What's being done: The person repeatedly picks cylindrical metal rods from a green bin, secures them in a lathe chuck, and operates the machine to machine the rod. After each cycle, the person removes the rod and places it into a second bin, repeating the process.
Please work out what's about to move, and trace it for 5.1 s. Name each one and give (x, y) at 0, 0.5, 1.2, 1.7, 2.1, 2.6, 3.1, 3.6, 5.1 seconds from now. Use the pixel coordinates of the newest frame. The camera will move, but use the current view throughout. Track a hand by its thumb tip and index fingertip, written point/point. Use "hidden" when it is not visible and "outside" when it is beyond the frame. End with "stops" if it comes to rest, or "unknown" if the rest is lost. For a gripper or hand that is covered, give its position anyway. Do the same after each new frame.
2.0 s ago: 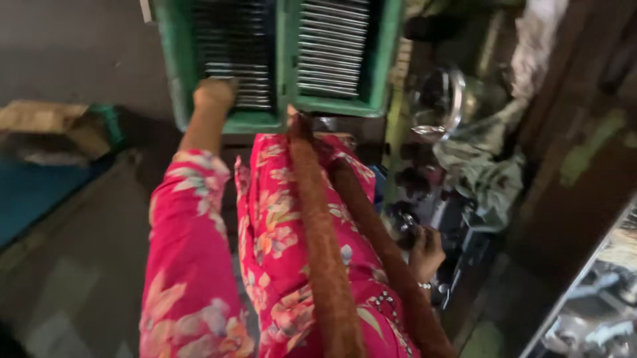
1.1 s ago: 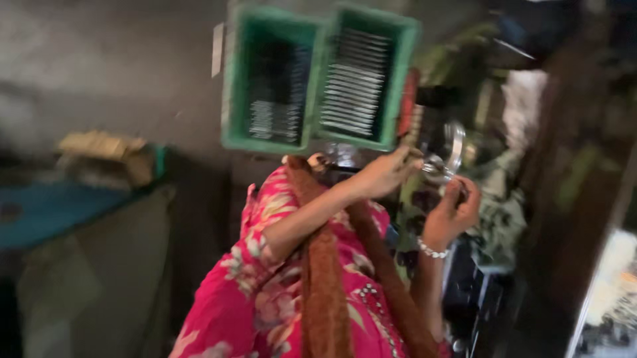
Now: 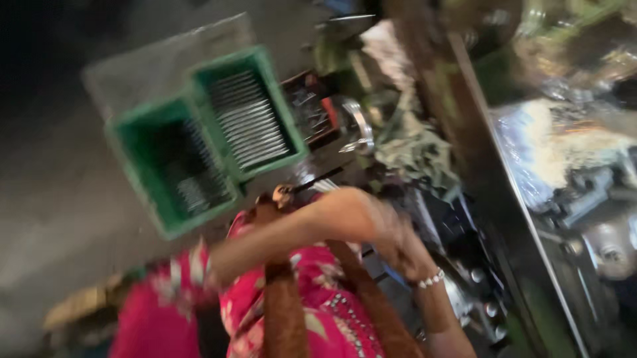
steel rod: hidden (354, 187) (370, 189) (383, 209) (398, 183) (542, 149) (547, 191) outside (587, 114)
steel rod: hidden hidden hidden (631, 119) (631, 119) (631, 119) (631, 119) (631, 119) (595, 125)
round metal drive clamp: hidden (373, 182) (382, 186) (402, 199) (418, 183) (577, 152) (636, 175) outside (601, 77)
round metal drive clamp: hidden hidden hidden hidden (613, 78) (613, 78) (613, 78) (613, 78) (586, 92)
small metal key wrench: hidden (403, 201) (399, 208) (422, 222) (459, 203) (558, 180) outside outside hidden
left hand: (382, 251)/(396, 246) (375, 193)/(375, 184) (383, 195)/(384, 179) (398, 197)/(405, 198) (448, 206)/(425, 198) (591, 164)/(554, 168) outside/(602, 179) outside (612, 86)/(603, 84)
right hand: (392, 211)/(382, 219) (398, 217)/(405, 204) (410, 217)/(409, 217) (425, 236)/(441, 231) (480, 216)/(453, 216) (567, 194)/(540, 190) outside outside outside

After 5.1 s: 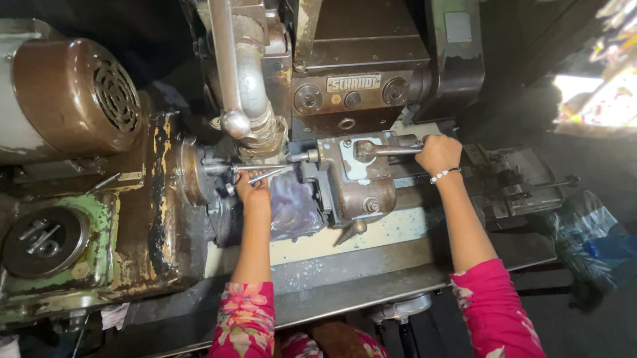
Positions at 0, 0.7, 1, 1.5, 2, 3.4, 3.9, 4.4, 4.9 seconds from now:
steel rod: (268, 175) (261, 175) (266, 183) (233, 213) outside outside outside stops
round metal drive clamp: (225, 167) (221, 170) (219, 173) (216, 177) (216, 177) hidden hidden hidden hidden
round metal drive clamp: (231, 188) (229, 191) (227, 194) (222, 200) outside outside outside outside outside
steel tailstock lever with black knob: (400, 150) (399, 164) (402, 156) stops
left hand: (237, 159)/(234, 161) (234, 162)/(240, 160) (233, 164)/(236, 165) (238, 189)/(239, 192) outside outside outside outside outside
right hand: (422, 149)/(423, 144) (421, 172)/(426, 169) (420, 164)/(443, 158) (370, 285)/(366, 266) outside outside outside outside outside

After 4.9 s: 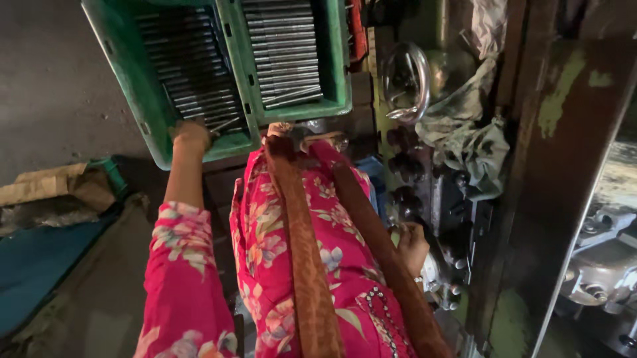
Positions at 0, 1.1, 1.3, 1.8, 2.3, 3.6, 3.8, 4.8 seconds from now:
steel rod: (217, 127) (429, 186) (423, 188) (369, 185) hidden (442, 225) (464, 239) (621, 207)
round metal drive clamp: (395, 229) (455, 178) (444, 177) (374, 169) (377, 155) (467, 210) (468, 236) outside
small metal key wrench: hidden (458, 196) (445, 196) (389, 184) hidden (495, 243) (486, 270) hidden
left hand: (216, 129)/(201, 114) (430, 185)/(425, 180) (427, 170)/(421, 178) (358, 156)/(375, 150) (350, 217)/(382, 193) (473, 223)/(462, 211) (461, 246)/(446, 232) (633, 195)/(636, 183)
right hand: (404, 226)/(404, 226) (462, 203)/(466, 200) (442, 201)/(451, 201) (380, 192)/(396, 188) (400, 124)/(382, 114) (476, 253)/(498, 251) (473, 275)/(494, 275) outside/(635, 329)

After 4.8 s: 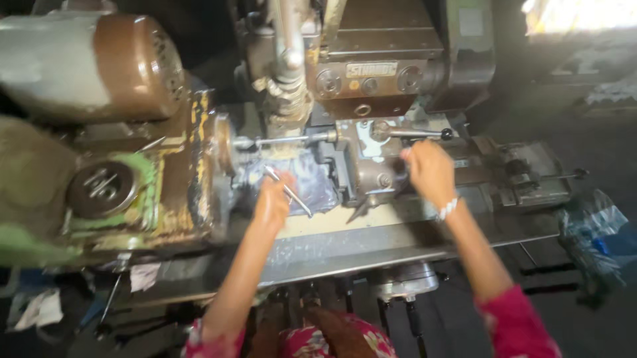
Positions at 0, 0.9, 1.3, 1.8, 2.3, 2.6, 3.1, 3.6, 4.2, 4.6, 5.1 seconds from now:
steel rod: (281, 140) (298, 165) (295, 162) (290, 160) (284, 153) (283, 152) (240, 185) (228, 262) outside outside outside
steel rod: (290, 193) (296, 157) (290, 153) (287, 151) (284, 143) (282, 143) (281, 145) (281, 145) (281, 145) hidden hidden
round metal drive clamp: (246, 144) (267, 165) (265, 171) (261, 171) (255, 165) (256, 166) (239, 175) (227, 255) outside outside outside
round metal drive clamp: (270, 172) (270, 154) (264, 150) (259, 149) (252, 146) (249, 147) (247, 148) (247, 148) (247, 148) hidden hidden
small metal key wrench: hidden hidden hidden hidden hidden hidden hidden hidden (238, 337) outside hidden
left hand: (287, 175)/(279, 170) (276, 148)/(275, 141) (271, 147)/(270, 145) (266, 143)/(263, 144) (258, 137)/(262, 138) (257, 139)/(264, 140) (256, 187)/(247, 180) (201, 298)/(199, 306) (229, 347)/(220, 354) outside outside
right hand: (401, 152)/(412, 158) (433, 134)/(438, 131) (432, 136)/(436, 132) (432, 136)/(437, 132) (434, 144)/(439, 143) (435, 145)/(439, 140) (445, 267)/(445, 267) (320, 297)/(321, 298) (245, 331)/(241, 347) outside outside

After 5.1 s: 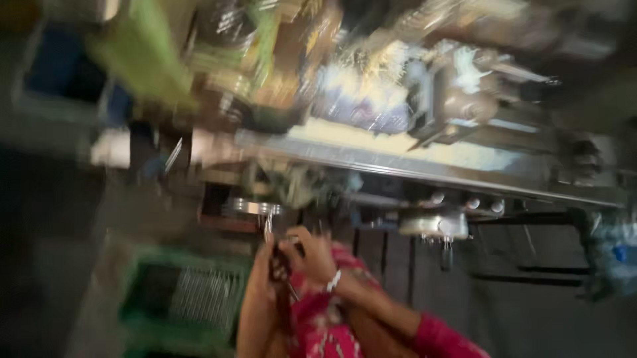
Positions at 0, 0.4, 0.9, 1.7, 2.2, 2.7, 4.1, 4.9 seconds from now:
steel rod: (287, 281) (230, 287) (228, 294) (241, 296) (241, 296) (241, 296) hidden hidden
steel rod: hidden hidden hidden hidden outside outside (307, 248) (356, 181)
round metal drive clamp: (282, 254) (331, 241) hidden hidden hidden (380, 257) hidden (359, 139)
left hand: (268, 238)/(276, 245) (241, 276)/(233, 276) (226, 294)/(225, 282) (210, 334)/(200, 334) outside outside (369, 275)/(359, 253) (368, 139)/(365, 148)
right hand: (284, 246)/(290, 234) (325, 242)/(326, 237) unknown

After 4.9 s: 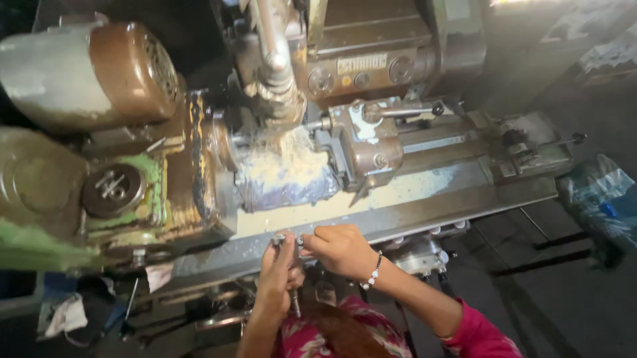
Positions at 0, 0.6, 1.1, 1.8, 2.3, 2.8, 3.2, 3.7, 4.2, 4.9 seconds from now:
steel rod: hidden (288, 124) (288, 124) (291, 139) (295, 150) (289, 147) (281, 142) stops
steel rod: (291, 283) (294, 247) (309, 208) (288, 133) (289, 143) (285, 140) (279, 136) (281, 134) stops
round metal drive clamp: (280, 241) (281, 212) (304, 174) (259, 138) (266, 145) (257, 142) (249, 140) stops
round metal drive clamp: hidden hidden (251, 134) (261, 154) (267, 164) (258, 163) (252, 160) stops
small metal key wrench: (302, 241) (307, 210) (331, 173) hidden hidden hidden hidden hidden hidden hidden
steel tailstock lever with black knob: (406, 111) (406, 111) (406, 111) (402, 126) (402, 116) (401, 117) (401, 118) (402, 130) (402, 130) (403, 125)
left hand: (288, 239)/(290, 246) (301, 211)/(299, 216) (318, 174)/(316, 184) (276, 121)/(277, 122) (272, 139)/(269, 137) (265, 138)/(264, 140) (257, 134)/(258, 133) (252, 132)/(259, 131) (250, 128)/(261, 126) (252, 125)/(259, 126)
right hand: (307, 254)/(308, 241) (311, 215)/(320, 210) (334, 172)/(337, 183) (424, 132)/(429, 129) (422, 112)/(424, 108) (424, 112)/(425, 108) (423, 112)/(425, 107) (426, 135)/(431, 134) (427, 133)/(432, 132) (426, 122)/(434, 115)

